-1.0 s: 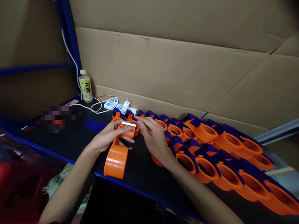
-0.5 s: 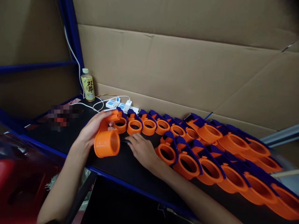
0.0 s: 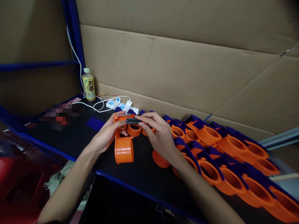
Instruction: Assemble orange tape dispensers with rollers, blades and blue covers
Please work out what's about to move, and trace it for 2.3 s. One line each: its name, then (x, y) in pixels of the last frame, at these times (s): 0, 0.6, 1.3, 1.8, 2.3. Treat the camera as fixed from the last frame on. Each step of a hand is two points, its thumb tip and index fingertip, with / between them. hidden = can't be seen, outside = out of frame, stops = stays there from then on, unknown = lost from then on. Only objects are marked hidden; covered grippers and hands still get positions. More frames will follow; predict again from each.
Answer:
orange tape dispenser body: (123, 140) (128, 141) (111, 139) (115, 138) (114, 141)
dark metal blade plate: (133, 121) (125, 115) (114, 113) (116, 112) (120, 112)
left hand: (127, 120)/(126, 112) (127, 118)/(126, 117) (113, 106)/(117, 115) (115, 106)/(120, 115) (118, 111)/(123, 115)
right hand: (141, 122)/(135, 116) (132, 120)/(129, 119) unknown

